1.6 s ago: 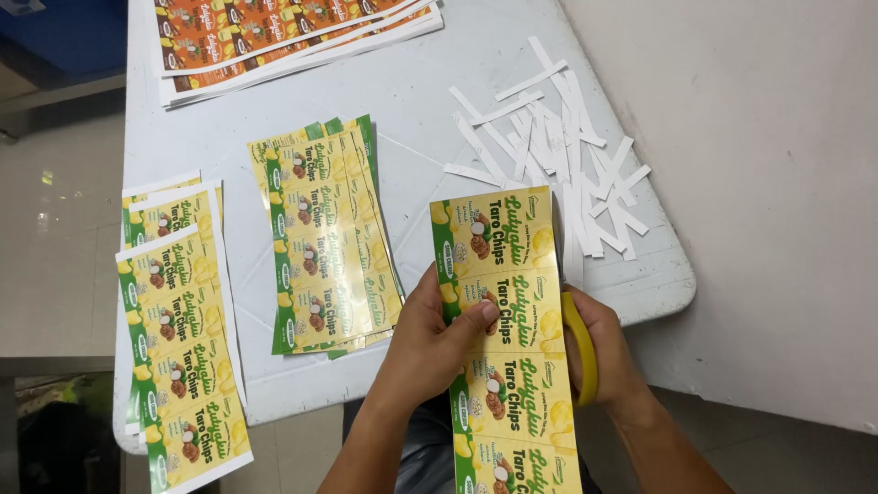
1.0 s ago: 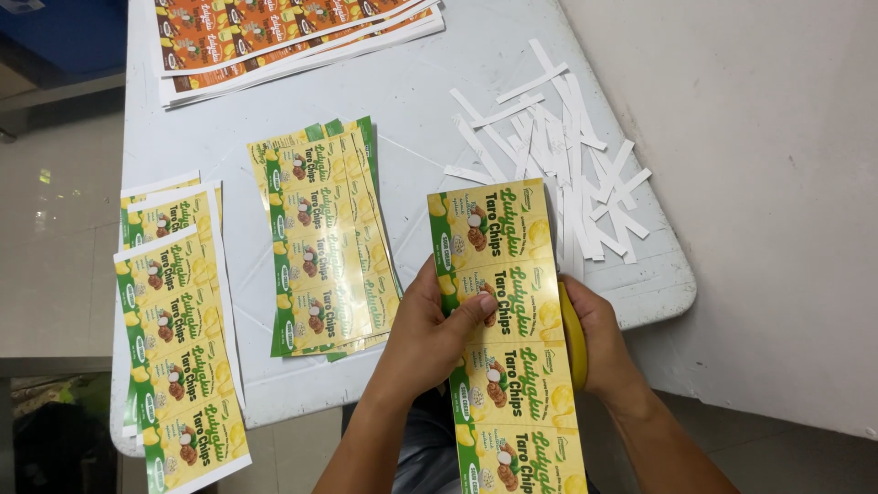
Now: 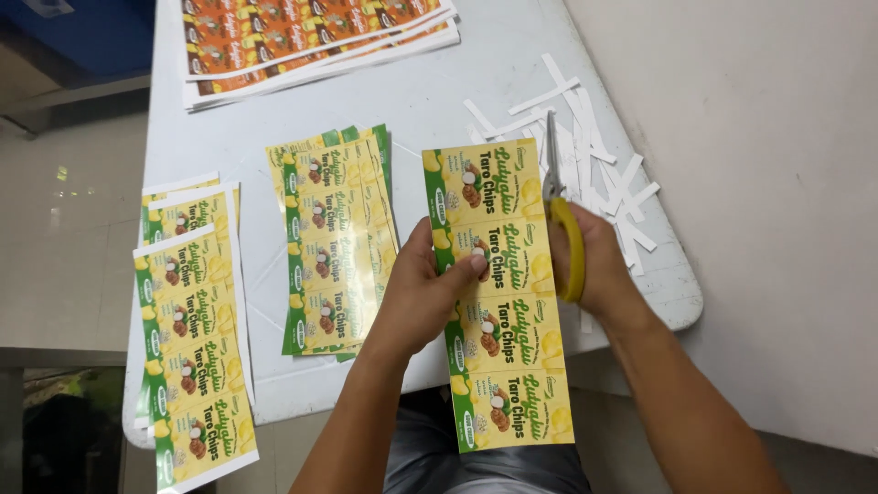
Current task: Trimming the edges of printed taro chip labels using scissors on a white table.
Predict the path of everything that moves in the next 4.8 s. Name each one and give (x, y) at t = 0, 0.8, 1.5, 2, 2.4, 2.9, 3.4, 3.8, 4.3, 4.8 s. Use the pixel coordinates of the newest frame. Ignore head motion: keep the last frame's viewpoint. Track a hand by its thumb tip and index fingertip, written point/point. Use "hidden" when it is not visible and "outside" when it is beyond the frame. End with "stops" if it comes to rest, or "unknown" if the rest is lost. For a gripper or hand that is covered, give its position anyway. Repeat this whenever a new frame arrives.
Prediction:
yellow-handled scissors: (556, 203) (621, 203) (638, 196) (555, 228) (564, 332) (556, 307) stops
yellow-green taro chips label strip: (498, 294) (344, 232) stops
yellow-green taro chips label strip: (195, 357) (195, 357) (130, 356) (278, 205) (351, 201) (365, 223) (372, 233) stops
left hand: (484, 256)/(476, 226) (284, 227)/(250, 202) (100, 345)/(69, 368) (287, 243)/(278, 244) (377, 228)/(393, 240) (393, 253)/(407, 271) (400, 264)/(411, 271) (400, 268)/(414, 278) (400, 269)/(412, 275) (400, 270)/(407, 281)
right hand: (532, 227)/(519, 225) (654, 218)/(609, 191) (668, 207)/(613, 191) (546, 232)/(537, 232) (584, 375)/(533, 325) (569, 353)/(522, 300) stops

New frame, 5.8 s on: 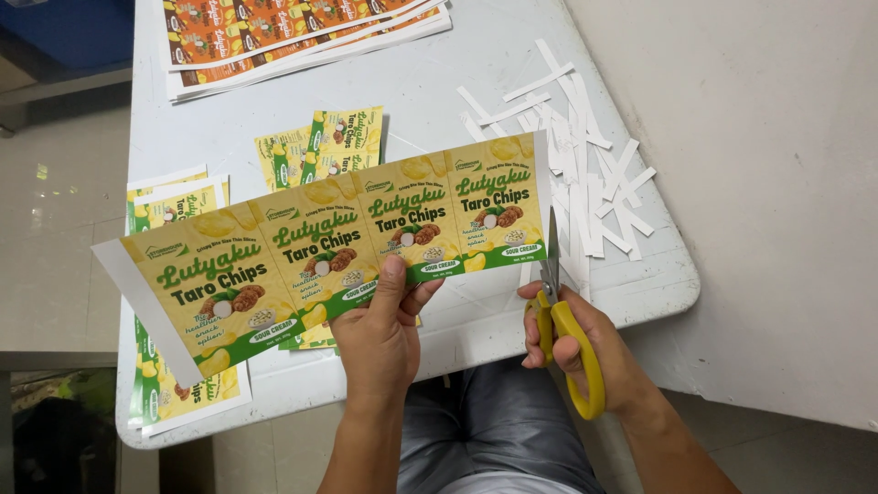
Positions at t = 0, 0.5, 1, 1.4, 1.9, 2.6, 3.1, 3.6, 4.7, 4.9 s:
left hand: (396, 266)/(403, 270) (397, 268)/(407, 278) (398, 269)/(410, 281) (399, 268)/(410, 281) (410, 269)/(417, 276) (400, 268)/(394, 258) (401, 269)/(408, 276) (404, 273)/(412, 286) (403, 274)/(389, 255) (405, 276)/(388, 255)
right hand: (570, 349)/(519, 296) (569, 347)/(519, 297) (560, 343)/(523, 301) (538, 329)/(527, 303) (570, 348)/(517, 307) (564, 354)/(517, 308) (565, 355)/(516, 307) (560, 352)/(516, 306) (545, 323)/(520, 306) (547, 321)/(520, 306)

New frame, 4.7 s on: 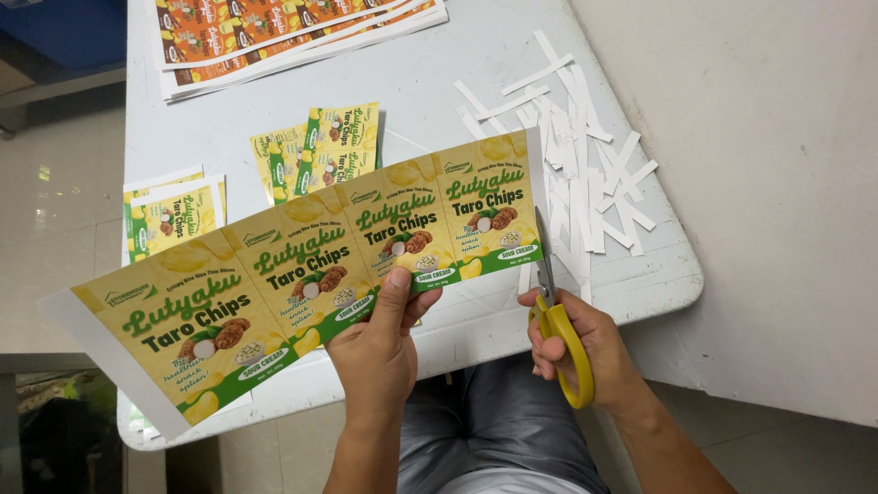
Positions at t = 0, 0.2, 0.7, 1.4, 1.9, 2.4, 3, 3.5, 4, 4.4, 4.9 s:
yellow-handled scissors: (550, 303) (550, 303) (551, 301) (553, 302) (553, 300) (555, 294) (553, 281) (549, 257) (566, 290) (601, 257) (583, 240)
yellow-green taro chips label strip: (359, 247) (360, 248) (368, 260) (370, 259) (373, 268) (376, 274) (382, 277) (377, 263) (366, 262) (429, 309) (463, 276)
left hand: (401, 273)/(387, 253) (403, 275)/(385, 254) (408, 286)/(399, 270) (410, 288)/(395, 267) (411, 295)/(396, 273) (414, 300)/(403, 284) (417, 301)/(395, 275) (414, 287)/(420, 298) (405, 286)/(412, 289) (429, 369)/(436, 341) (507, 391)/(459, 294)
right hand: (546, 320)/(520, 303) (548, 318)/(520, 303) (551, 346)/(518, 302) (544, 314)/(520, 304) (529, 331)/(519, 300) (557, 333)/(519, 304) (553, 316)/(523, 304) (553, 267)/(538, 284) (583, 321)/(533, 299) (582, 299)/(569, 252) (534, 262)/(546, 263)

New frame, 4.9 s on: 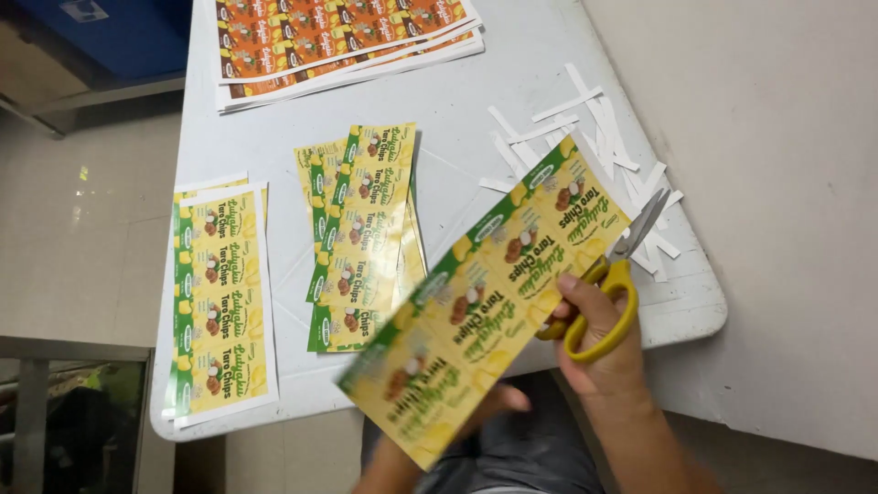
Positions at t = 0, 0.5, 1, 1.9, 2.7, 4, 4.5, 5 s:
yellow-handled scissors: (610, 261) (577, 331) (584, 315) (579, 314) (580, 314) (577, 318) stops
yellow-green taro chips label strip: (494, 288) (378, 207) (409, 227) (409, 232) (408, 234) (407, 237) (399, 238) (398, 237)
left hand: (534, 401)/(491, 304) (403, 248)/(411, 248) (426, 266)/(429, 263) (426, 271)/(430, 268) (425, 273)/(431, 273) (437, 279)/(445, 278) (432, 279)/(440, 280) (431, 278)/(437, 277)
right hand: (562, 279)/(573, 280) (598, 367)/(542, 332) (598, 354)/(545, 316) (595, 353)/(543, 314) (598, 352)/(542, 314) (590, 355)/(541, 316) stops

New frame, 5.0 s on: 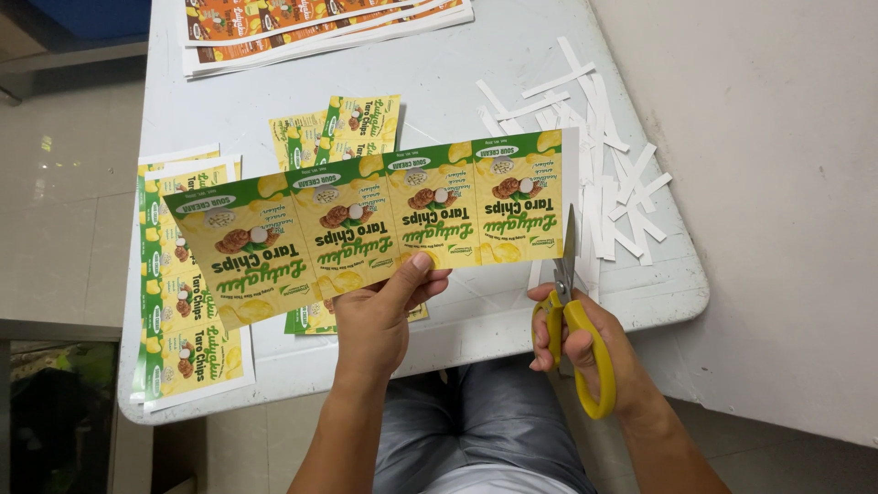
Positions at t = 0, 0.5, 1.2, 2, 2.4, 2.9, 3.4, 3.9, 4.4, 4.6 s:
yellow-handled scissors: (565, 301) (565, 301) (565, 300) (564, 299) (564, 300) (572, 299) (570, 297) (577, 294) (576, 285) (572, 279)
yellow-green taro chips label strip: (388, 215) (387, 217) (389, 217) (390, 218) (392, 221) (405, 241) (407, 241) (413, 250) (416, 256) (420, 254)
left hand: (422, 259)/(428, 258) (421, 258)/(425, 258) (422, 259)/(428, 260) (425, 260)/(428, 259) (424, 264)/(430, 263) (435, 281)/(440, 281) (435, 280)/(440, 281) (438, 290)/(443, 288) stops
right hand: (583, 342)/(529, 299) (581, 343)/(528, 299) (578, 343)/(529, 300) (564, 339)/(533, 302) (555, 337)/(534, 307) (576, 335)/(534, 304) (550, 329)/(537, 304) (576, 327)/(546, 315) (578, 310)/(542, 306) (552, 293)/(549, 304)

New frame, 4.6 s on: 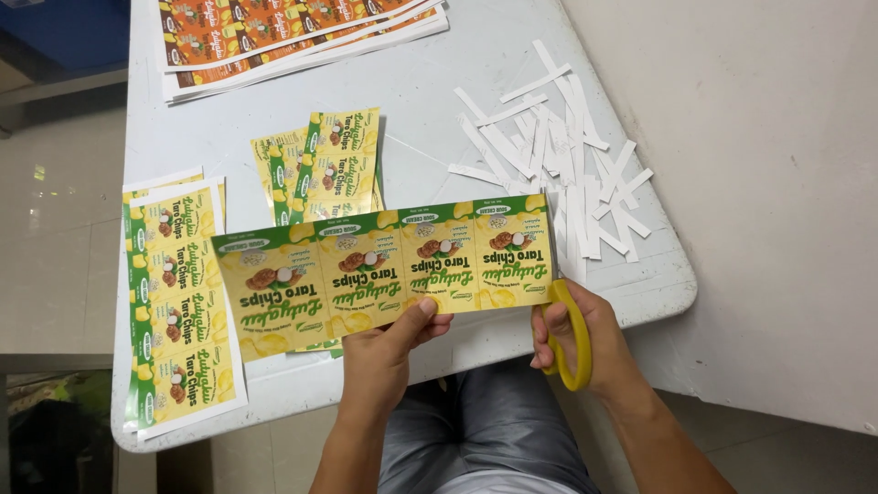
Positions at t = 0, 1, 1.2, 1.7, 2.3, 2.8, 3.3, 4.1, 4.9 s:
yellow-handled scissors: (558, 281) (596, 256) (592, 257) (552, 264) (577, 317) (536, 334) (531, 331) (553, 313) (551, 314)
yellow-green taro chips label strip: (402, 266) (332, 237) stops
yellow-green taro chips label strip: (184, 302) (179, 304) (153, 320) (401, 270) (384, 195) (383, 203) (357, 199) (378, 222) (378, 223)
left hand: (429, 303)/(431, 304) (200, 302)/(143, 309) (141, 324)/(96, 326) (342, 274)/(324, 237) (398, 240)/(408, 233) (395, 235)/(420, 228) (382, 237)/(390, 210) (444, 262)/(419, 231) (442, 264)/(416, 232)
right hand: (539, 296)/(538, 307) (627, 259)/(568, 269) (622, 262)/(564, 270) (534, 308)/(527, 270) (601, 366)/(541, 317) (556, 378)/(498, 332) (544, 373)/(497, 329) (569, 357)/(516, 309) (566, 358)/(514, 310)

